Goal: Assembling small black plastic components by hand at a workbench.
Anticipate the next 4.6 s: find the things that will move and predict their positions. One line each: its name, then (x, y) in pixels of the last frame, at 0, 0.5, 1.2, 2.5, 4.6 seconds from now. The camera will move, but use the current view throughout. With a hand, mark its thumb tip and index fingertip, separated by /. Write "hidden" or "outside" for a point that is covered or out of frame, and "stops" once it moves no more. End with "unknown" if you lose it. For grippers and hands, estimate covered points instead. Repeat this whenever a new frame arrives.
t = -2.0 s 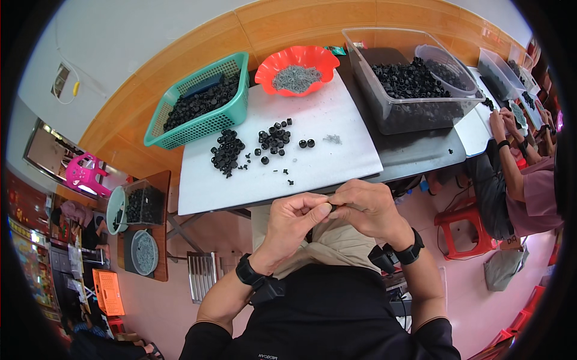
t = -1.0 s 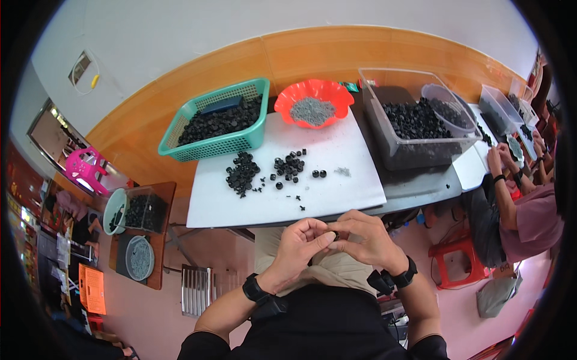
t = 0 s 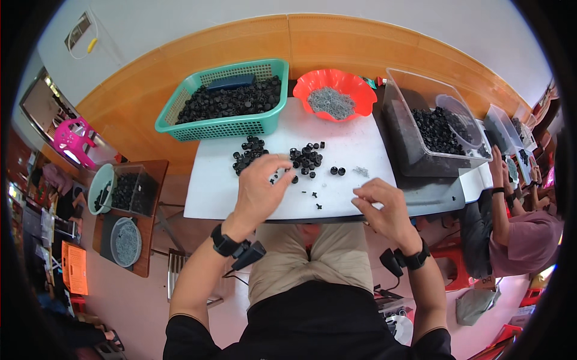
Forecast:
small black plastic insert: hidden hidden hidden (323, 214) (335, 221)
left hand: (289, 174)/(286, 164) (300, 211)/(299, 203) (304, 201)/(304, 191) (322, 221)/(322, 213) (331, 227)/(332, 216)
right hand: (356, 202)/(356, 193) (330, 166)/(325, 154) (315, 204)/(311, 194) (362, 173)/(361, 172) (344, 223)/(343, 217)

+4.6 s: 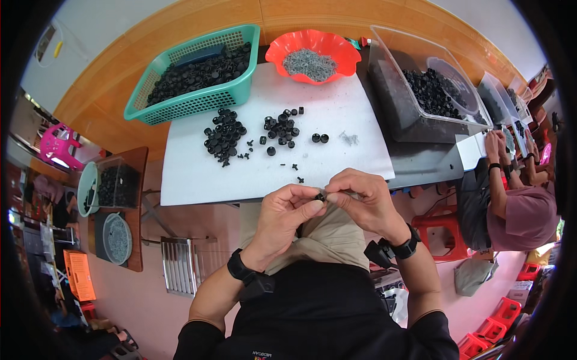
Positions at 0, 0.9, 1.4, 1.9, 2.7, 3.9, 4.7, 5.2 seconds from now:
round black plastic cap: (316, 138) (316, 138) (316, 138) (316, 138) (316, 138) (316, 141) (329, 181) (328, 191)
small black plastic insert: (320, 196) (325, 197) (327, 196) (327, 196) (328, 193) (363, 182) (347, 184) (345, 187)
left hand: (316, 203)/(316, 190) (318, 201)/(321, 192) (315, 195)/(322, 194) (317, 197)/(322, 189) (319, 197)/(322, 184) (316, 148)/(314, 137) (322, 184)/(327, 171) (318, 192)/(326, 180)
right hand: (330, 198)/(328, 191) (328, 209)/(325, 188) (328, 207)/(324, 186) (327, 207)/(324, 186) (330, 201)/(334, 191) (359, 187)/(366, 175) (341, 190)/(346, 176) (338, 194)/(344, 181)

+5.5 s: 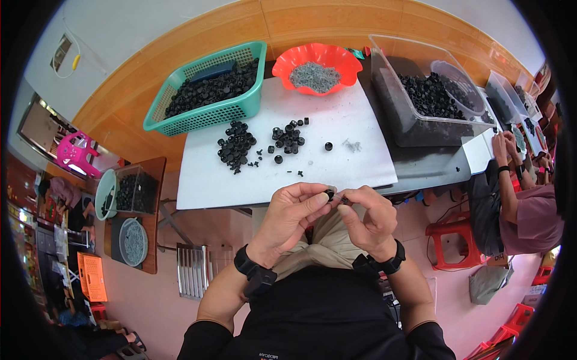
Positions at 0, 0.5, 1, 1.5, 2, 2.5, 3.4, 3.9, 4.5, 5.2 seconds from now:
round black plastic cap: (329, 194) (328, 195) (330, 198) (333, 199) (335, 198) (339, 200) (343, 203) (341, 206) (338, 207) (329, 215)
left hand: (321, 196)/(326, 187) (319, 197)/(320, 189) (318, 199)/(320, 191) (320, 201)/(323, 191) (323, 199)/(328, 191) (326, 201)/(332, 195) (332, 206)/(336, 199) (333, 209)/(336, 203) (331, 211)/(334, 207) (323, 215)/(321, 211)
right hand: (339, 203)/(347, 191) (341, 201)/(345, 188) (336, 204)/(339, 192) (338, 206)/(340, 195) (340, 205)/(340, 193) (341, 207)/(343, 195) (343, 210)/(346, 198) (342, 212)/(343, 200) (337, 215)/(338, 203) (326, 222)/(324, 208)

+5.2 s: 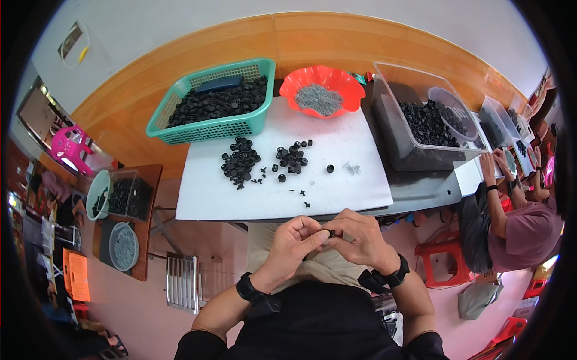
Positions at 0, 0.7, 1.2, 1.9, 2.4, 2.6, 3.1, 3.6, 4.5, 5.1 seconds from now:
round black plastic cap: (331, 233) (290, 90) hidden hidden hidden hidden hidden hidden hidden hidden
left hand: (323, 233)/(322, 230) (299, 233)/(300, 230) (283, 233)/(283, 227) (304, 234)/(303, 230) (313, 234)/(311, 230) (312, 234)/(310, 230) (312, 232)/(311, 229) (312, 233)/(310, 230) stops
right hand: (326, 240)/(325, 227) (293, 103)/(293, 92) (337, 142)/(336, 133) (349, 169)/(342, 161) (318, 168)/(316, 161) (312, 166)/(311, 161) (314, 168)/(311, 163) (314, 170)/(311, 164) (327, 166)/(321, 158) (320, 168)/(319, 164)

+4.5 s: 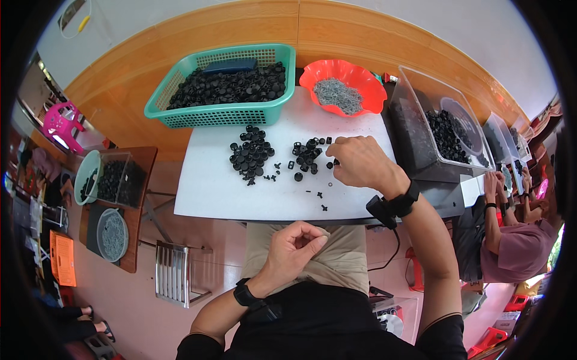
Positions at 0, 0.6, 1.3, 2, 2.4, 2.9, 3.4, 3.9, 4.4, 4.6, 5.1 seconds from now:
small black plastic insert: (330, 166) (329, 165) (329, 232) (334, 235) (332, 233) (322, 211) (324, 215) (329, 218) (334, 222) (335, 224) (341, 229)
left hand: (323, 240)/(322, 236) (322, 240)/(321, 236) (321, 230)/(322, 221) (327, 238)/(332, 229) (325, 237)/(331, 228) (311, 211)/(316, 207) (312, 214)/(316, 210) (320, 220)/(326, 211) (325, 223)/(329, 218) (327, 224)/(329, 221) (332, 227)/(335, 225)
right hand: (344, 167)/(337, 157) (336, 168)/(335, 163) (335, 239)/(332, 226) (369, 169)/(364, 166) (371, 171)/(364, 167) (335, 226)/(335, 216) (329, 225)/(329, 217) (333, 223)/(332, 214) (336, 230)/(336, 213) (337, 231)/(336, 215) (338, 236)/(342, 216)

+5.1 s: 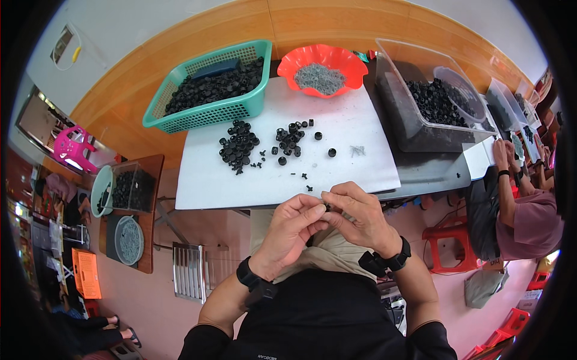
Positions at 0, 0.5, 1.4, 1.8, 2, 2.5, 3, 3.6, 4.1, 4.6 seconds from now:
round black plastic cap: (332, 152) (332, 152) (332, 152) (332, 152) (329, 151) (344, 167) (345, 183) (337, 186) (336, 186) (340, 192)
small black plastic insert: (327, 208) (330, 201) (339, 195) (367, 186) (371, 190) (365, 182) (358, 187) (348, 191) (344, 190) hidden
left hand: (318, 207)/(321, 204) (317, 203)/(325, 191) (327, 195)/(332, 184) (330, 162)/(326, 149) (329, 156)/(324, 142) (342, 174)/(341, 160) (342, 191)/(344, 177) (323, 188)/(332, 175) (322, 186)/(332, 175) (325, 191)/(334, 181)
right hand: (326, 216)/(324, 194) (329, 212)/(330, 192) (337, 201)/(345, 189) (363, 192)/(371, 181) (367, 194)/(374, 184) (362, 187)/(367, 176) (355, 194)/(358, 180) (347, 198)/(352, 186) stops

